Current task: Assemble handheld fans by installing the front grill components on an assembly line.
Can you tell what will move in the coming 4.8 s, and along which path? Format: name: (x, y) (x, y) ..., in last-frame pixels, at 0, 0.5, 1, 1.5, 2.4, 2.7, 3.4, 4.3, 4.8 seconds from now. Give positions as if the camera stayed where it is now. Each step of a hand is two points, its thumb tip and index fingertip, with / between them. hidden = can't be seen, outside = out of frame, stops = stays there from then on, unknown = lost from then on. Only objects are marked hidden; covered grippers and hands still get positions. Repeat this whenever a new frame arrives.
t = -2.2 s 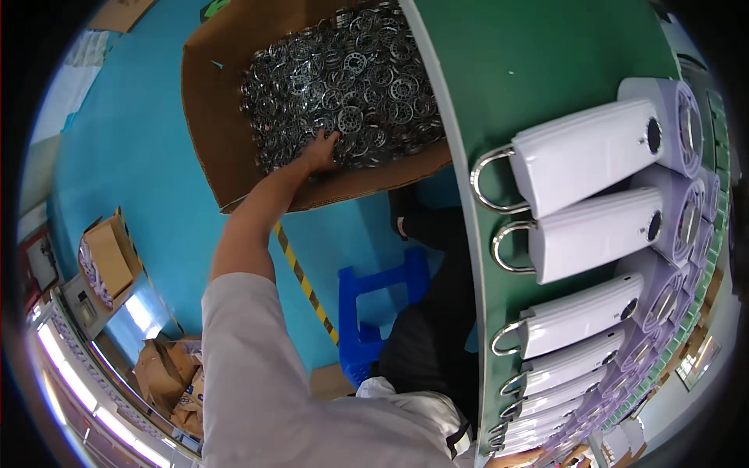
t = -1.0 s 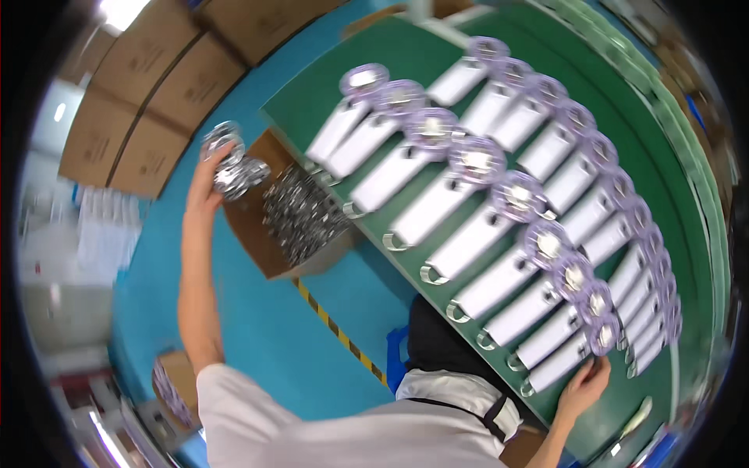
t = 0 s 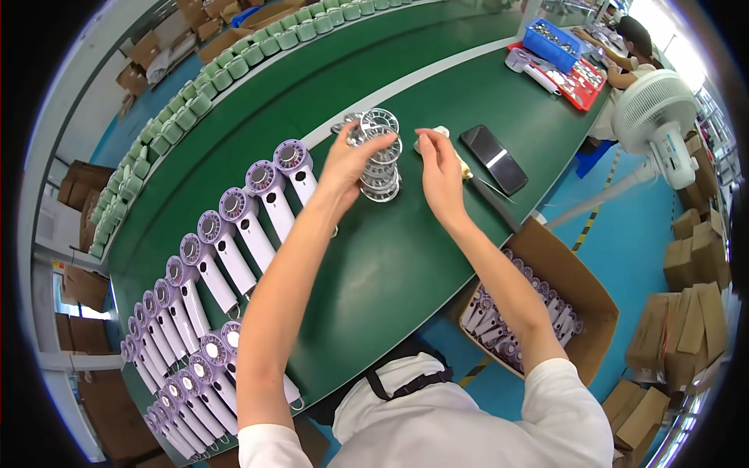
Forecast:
bunch of chrome grill rings: (376, 154) (384, 181) (339, 192) stops
purple handheld fan: (288, 386) (288, 386) (288, 386) (262, 360) (288, 326) (287, 321) (277, 314) (278, 301) (278, 300)
chrome grill ring: hidden hidden hidden hidden (294, 247) (253, 295) (324, 300) stops
left hand: (394, 137)/(366, 123) (401, 132)/(386, 126) (191, 194)/(211, 192) (277, 357)/(253, 362) (300, 326)/(285, 328) (301, 312)/(292, 318) (285, 303)/(282, 306) (296, 295)/(287, 298) (296, 294)/(291, 298)
right hand: (422, 139)/(420, 133) (410, 135)/(404, 133) (391, 163)/(390, 150) (363, 194)/(360, 179) (300, 232)/(292, 218) (260, 282)/(254, 265) (320, 282)/(313, 271) (279, 287)/(255, 256) (280, 291)/(252, 254)

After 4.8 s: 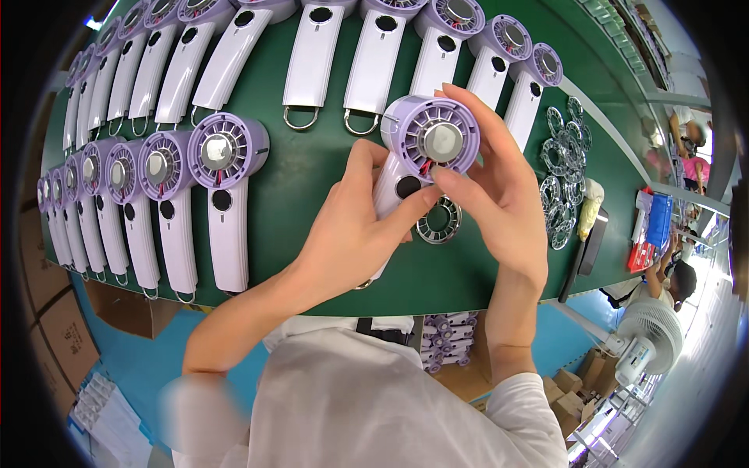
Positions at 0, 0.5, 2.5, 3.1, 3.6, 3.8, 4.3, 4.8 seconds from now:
purple handheld fan: (410, 178) (407, 178) (406, 193) (420, 201) (425, 207) (439, 206) (472, 235) (478, 241)
chrome grill ring: (438, 220) (438, 220) (499, 220) (470, 183) (467, 200) (473, 202) (496, 218) (500, 205)
left hand: (436, 192)/(394, 175) (431, 189)/(392, 175) (440, 200)/(403, 180) (454, 220)/(414, 188) (438, 204)/(412, 198) (438, 206)/(411, 199) (470, 256)/(441, 223) (475, 242)/(437, 229)
right hand: (437, 176)/(448, 94) (426, 171)/(440, 89) (513, 219)/(528, 176) (484, 166)/(491, 144) (474, 177)/(496, 124) (462, 224)/(478, 139) (484, 234)/(489, 174) (557, 128)/(561, 124)

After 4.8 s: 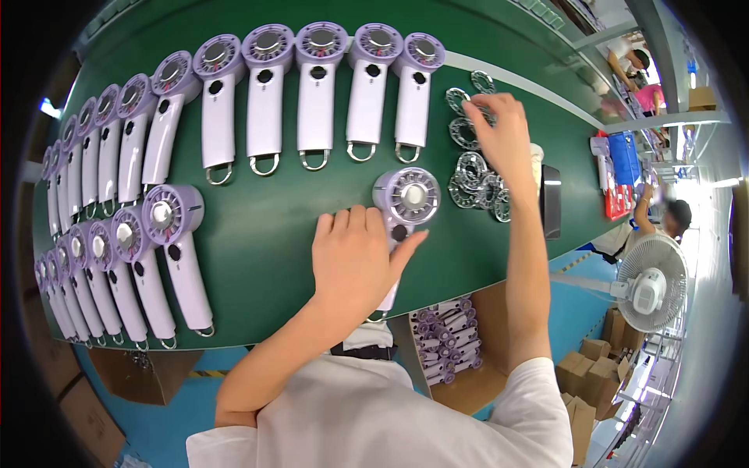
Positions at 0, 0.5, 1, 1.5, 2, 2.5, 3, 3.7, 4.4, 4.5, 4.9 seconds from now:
purple handheld fan: (179, 257) (183, 255) (231, 224) (279, 208) (276, 210) (264, 203) (256, 194) (278, 209) stops
chrome grill ring: hidden (497, 78) (302, 258) (303, 256) (303, 256) (303, 256) (310, 248) (307, 177) (289, 176) (290, 178) (303, 189)
left hand: (411, 239)/(370, 237) (208, 247)/(173, 253) (257, 228)/(218, 218) (321, 225)/(291, 198) (316, 222)/(280, 197) (302, 210)/(267, 193) (285, 192)/(262, 181) (313, 218)/(283, 199) (314, 214)/(288, 203) (302, 205)/(287, 204) (281, 203)/(283, 209)
right hand: (469, 107)/(474, 102) (505, 78)/(508, 78) (318, 243)/(310, 229) (320, 190)/(287, 132) (302, 193)/(275, 134) (289, 187)/(279, 102) (333, 246)/(327, 218) (317, 156)/(308, 131) (294, 159)/(284, 144) (295, 160)/(282, 141) (306, 220)/(298, 127)

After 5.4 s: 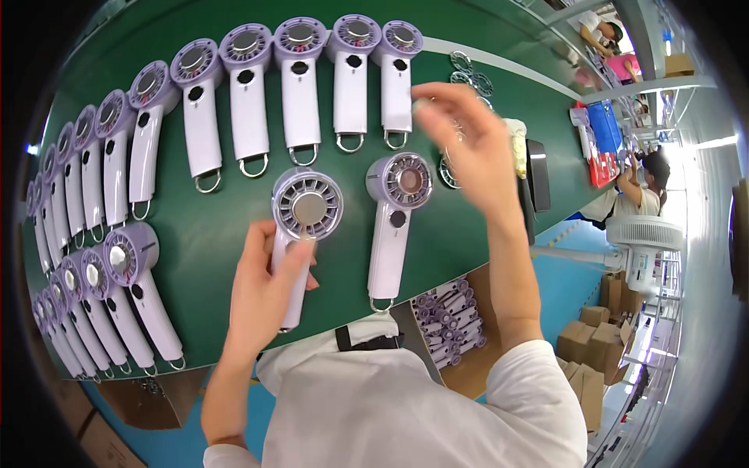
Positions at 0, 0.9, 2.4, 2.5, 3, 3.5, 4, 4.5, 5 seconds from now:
purple handheld fan: (298, 240) (347, 248) stops
purple handheld fan: (144, 295) (144, 295) (213, 200) (210, 202) (206, 198) (189, 194) (184, 195) (209, 210) (199, 217)
chrome grill ring: (309, 207) (354, 195) stops
chrome grill ring: hidden hidden (253, 255) (253, 255) (253, 255) (253, 255) (267, 259) (208, 160) (206, 168)
left hand: (305, 240)/(294, 236) (268, 248)/(234, 247) (260, 190)/(238, 177) (257, 190)/(237, 177) (257, 188)/(227, 179) (220, 174)/(211, 171) (213, 167)/(208, 165) (254, 190)/(243, 179) (238, 181)/(244, 191)
right hand: (417, 120)/(415, 94) (464, 105)/(457, 93) (239, 162)/(207, 91) (238, 163)/(208, 89) (227, 162)/(201, 95) (271, 206)/(270, 185) (292, 235)/(284, 219) (244, 118)/(240, 99) (235, 129)/(232, 109)

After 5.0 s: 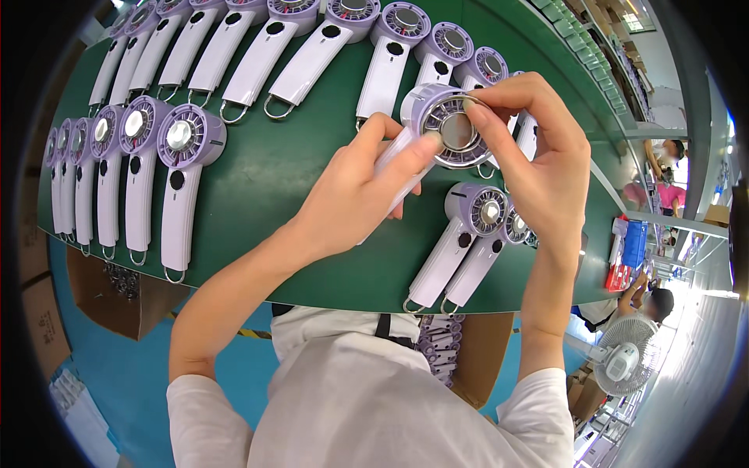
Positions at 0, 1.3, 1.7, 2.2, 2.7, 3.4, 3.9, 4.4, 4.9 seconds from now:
purple handheld fan: (407, 158) (391, 229) (415, 228) (411, 235) stops
purple handheld fan: (181, 188) (181, 188) (181, 188) (186, 172) (315, 92) (363, 112) (365, 113) stops
chrome grill ring: (456, 130) (412, 190) (446, 193) stops
chrome grill ring: hidden (559, 145) (584, 120) (492, 108) (344, 188) (356, 188) stops
left hand: (440, 151)/(408, 157) (396, 231)/(363, 223) (429, 228)/(386, 211) (207, 184)/(172, 186) (361, 102)/(334, 97) (392, 130)/(371, 108) (391, 133)/(368, 107) (393, 128)/(371, 113) (394, 130)/(369, 113)
right hand: (475, 116)/(483, 101) (563, 139)/(565, 144) (588, 132)/(589, 123) (505, 105)/(494, 90) (363, 184)/(352, 160) (396, 80)/(390, 36) (404, 88)/(409, 38) (406, 97)/(405, 42) (397, 93)/(401, 41)

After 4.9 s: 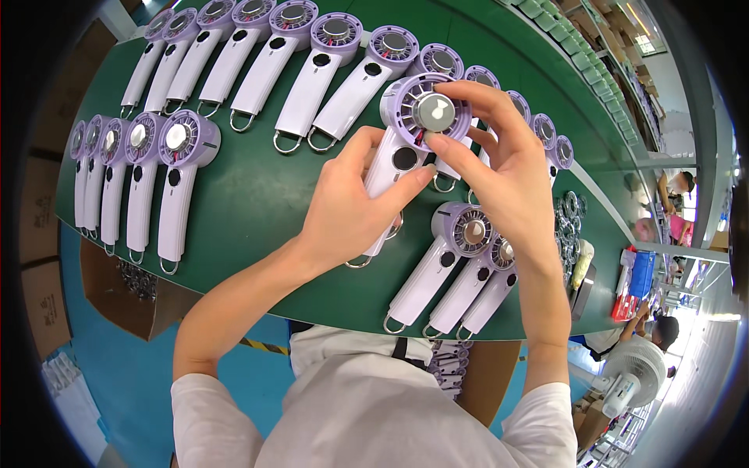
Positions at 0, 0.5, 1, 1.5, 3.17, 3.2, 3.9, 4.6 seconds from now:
purple handheld fan: (403, 161) (398, 158) (393, 153) (388, 150) (395, 156) (395, 156) (400, 149) (325, 192)
chrome grill ring: (394, 226) (394, 226) (394, 226) (394, 226) (426, 111) (428, 111) (432, 127) (337, 145)
left hand: (429, 175)/(405, 154) (426, 167)/(402, 151) (418, 163)/(393, 147) (414, 160)/(388, 144) (426, 160)/(404, 145) (428, 159)/(405, 146) (402, 136)/(394, 161) (359, 212)/(338, 175)
right hand: (436, 143)/(441, 93) (428, 139)/(433, 86) (417, 135)/(422, 82) (412, 127)/(421, 72) (447, 102)/(465, 95) (448, 103)/(466, 95) (432, 132)/(460, 61) (538, 147)/(530, 119)

